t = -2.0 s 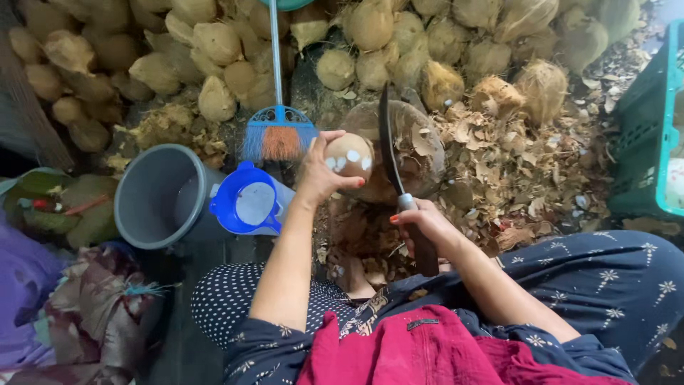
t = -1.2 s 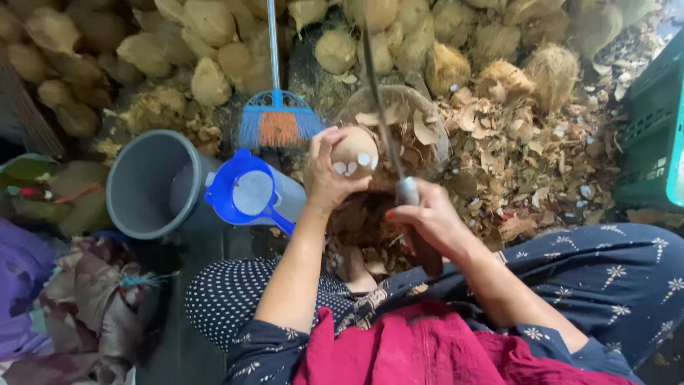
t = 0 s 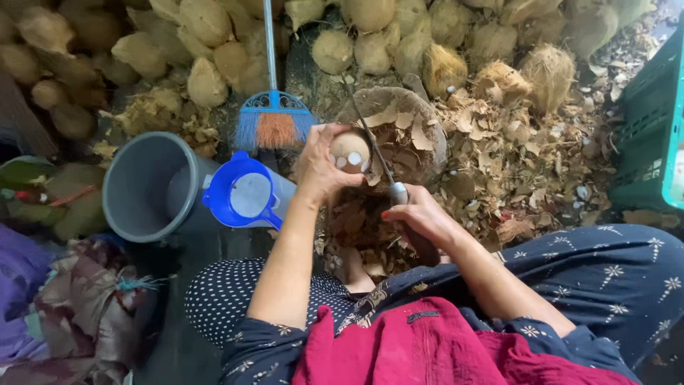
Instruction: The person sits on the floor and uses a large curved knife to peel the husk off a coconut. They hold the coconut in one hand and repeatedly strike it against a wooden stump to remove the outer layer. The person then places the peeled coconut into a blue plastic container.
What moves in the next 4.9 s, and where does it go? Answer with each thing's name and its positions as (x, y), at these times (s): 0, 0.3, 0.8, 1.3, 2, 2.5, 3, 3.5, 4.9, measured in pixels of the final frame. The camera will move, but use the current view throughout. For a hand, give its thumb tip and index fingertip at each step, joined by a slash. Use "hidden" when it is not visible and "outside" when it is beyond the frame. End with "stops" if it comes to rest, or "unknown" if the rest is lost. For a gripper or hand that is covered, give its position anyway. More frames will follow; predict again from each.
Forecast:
large curved knife: (391, 180) (420, 161) (397, 185) (405, 183) (422, 159) (401, 168) (400, 182) (397, 182) (412, 176)
smooth peeled coconut with white spots: (348, 153) (360, 155) (349, 157) (353, 151) (353, 153) (349, 156) (326, 159) (288, 149) (302, 150)
left hand: (365, 180)/(346, 129) (368, 182)/(363, 142) (367, 179)/(336, 131) (379, 177)/(342, 124) (379, 168)/(344, 135) (369, 180)/(337, 135) (349, 164)/(311, 133) (233, 145)/(277, 135) (251, 144)/(294, 140)
right hand: (380, 220)/(388, 214) (390, 215)/(408, 210) (390, 225)/(397, 220) (404, 219)/(405, 218) (396, 191)/(409, 185) (382, 203)/(394, 199) (387, 226)/(392, 217) (391, 234)/(398, 223) (411, 217)/(418, 200)

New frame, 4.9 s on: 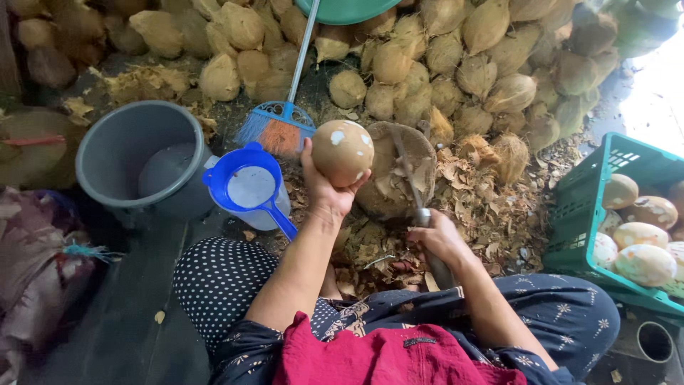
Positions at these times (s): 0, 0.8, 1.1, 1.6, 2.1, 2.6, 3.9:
large curved knife: (418, 201) (429, 151) (432, 156) (447, 156) (447, 156) (428, 151) (459, 225)
smooth peeled coconut with white spots: (342, 152) (344, 149) (373, 159) (582, 230) outside hidden hidden
left hand: (305, 132)/(332, 143) (311, 127)/(336, 143) (350, 134)/(365, 150) (476, 248)/(479, 202) (339, 162)/(334, 132) (309, 154)/(290, 130) (389, 209)/(379, 211)
right hand: (409, 237)/(415, 224) (442, 179)/(435, 151) (417, 171)/(424, 134) (637, 219)/(591, 202) outside (456, 184)/(455, 159) (488, 265)/(489, 247)

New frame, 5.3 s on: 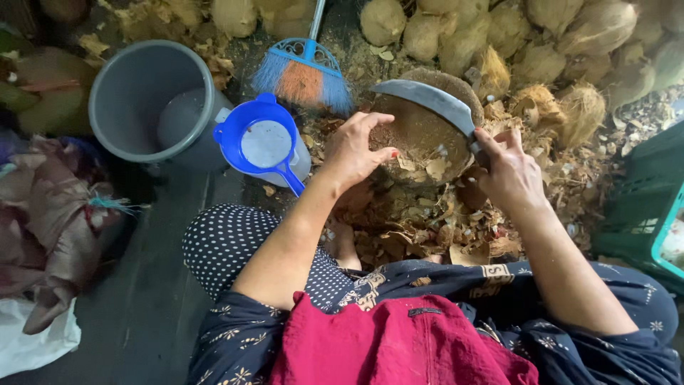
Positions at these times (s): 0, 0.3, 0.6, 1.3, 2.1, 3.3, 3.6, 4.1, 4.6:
large curved knife: (466, 128) (456, 122) (453, 121) (449, 131) stops
large tan husked coconut with pointed tip: (438, 4) (438, 4) (438, 4) (438, 4) (438, 4) outside outside (488, 5) (499, 12)
left hand: (391, 154)/(390, 122) (405, 132)/(394, 145) (384, 118)/(375, 112) (400, 111)/(370, 82) (399, 107)/(366, 80) (388, 98)/(357, 78) (388, 99)/(359, 79) (388, 97)/(359, 78) (392, 99)/(366, 81)
right hand: (479, 174)/(477, 134) (469, 166)/(468, 132) (465, 169)/(467, 141) (493, 176)/(491, 166) (484, 169)/(481, 164) outside outside outside (460, 185)/(475, 145)

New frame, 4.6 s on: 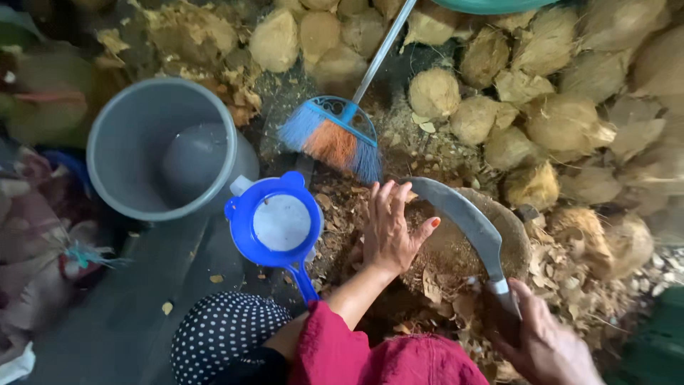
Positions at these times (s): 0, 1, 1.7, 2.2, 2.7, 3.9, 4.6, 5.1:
large curved knife: (495, 272) hidden (525, 95) (569, 260) (558, 264) hidden (505, 152) (505, 152)
small round brown fibrous coconut: hidden hidden (395, 73) (388, 125) (392, 117) (389, 128) stops
left hand: (435, 221)/(407, 186) (419, 216)/(394, 184) (430, 221)/(406, 188) (413, 189)/(391, 171) (407, 126)/(393, 91) (385, 160)/(396, 115) stops
right hand: (490, 331)/(513, 284) (444, 33)/(450, 28) (546, 114)/(538, 125) (574, 317)/(591, 275) (550, 314)/(557, 300) (482, 68)/(494, 64) (457, 70)/(468, 58) (464, 89)/(467, 43)

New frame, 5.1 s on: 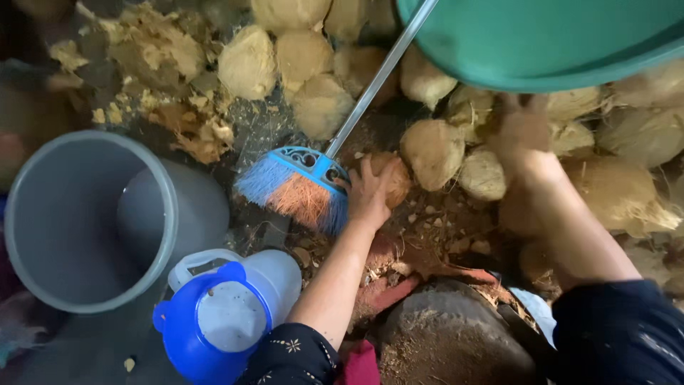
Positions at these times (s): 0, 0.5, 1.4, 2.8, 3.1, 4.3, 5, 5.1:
large curved knife: (540, 319) (552, 337) (564, 356) hidden outside outside outside hidden
small round brown fibrous coconut: (384, 180) (385, 180) (383, 187) outside outside outside outside outside
left hand: (380, 212)/(394, 164) (383, 212)/(392, 166) (399, 209)/(395, 159) outside/(523, 379) outside/(523, 384) outside outside outside
right hand: (485, 133)/(492, 75) (467, 113)/(481, 93) outside/(593, 378) outside outside outside outside outside

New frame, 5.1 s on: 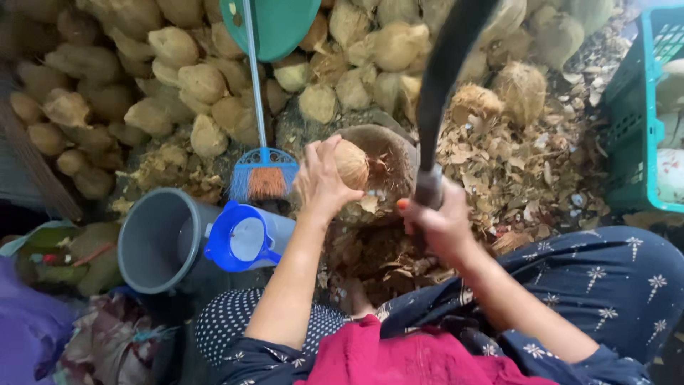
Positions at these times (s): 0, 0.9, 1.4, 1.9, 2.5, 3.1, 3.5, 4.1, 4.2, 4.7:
large curved knife: (427, 158) (428, 184) (410, 183) (400, 194) (479, 137) (408, 203) (440, 167) (470, 165) (401, 194) (384, 197)
left hand: (360, 195)/(339, 137) (378, 182)/(321, 135) (380, 184)/(341, 135) (375, 187)/(332, 143) (370, 201)/(349, 147) (365, 200)/(344, 147) (368, 190)/(330, 138) (364, 200)/(343, 140) (363, 202)/(344, 141) (361, 207)/(342, 142)
right hand: (397, 207)/(407, 207) (422, 231)/(430, 225) (406, 232)/(413, 224) (396, 243)/(403, 240) (425, 191)/(435, 193) (394, 221)/(399, 225) (400, 213)/(408, 216) (403, 207)/(413, 215) (391, 223)/(396, 228) (387, 232)/(390, 241)

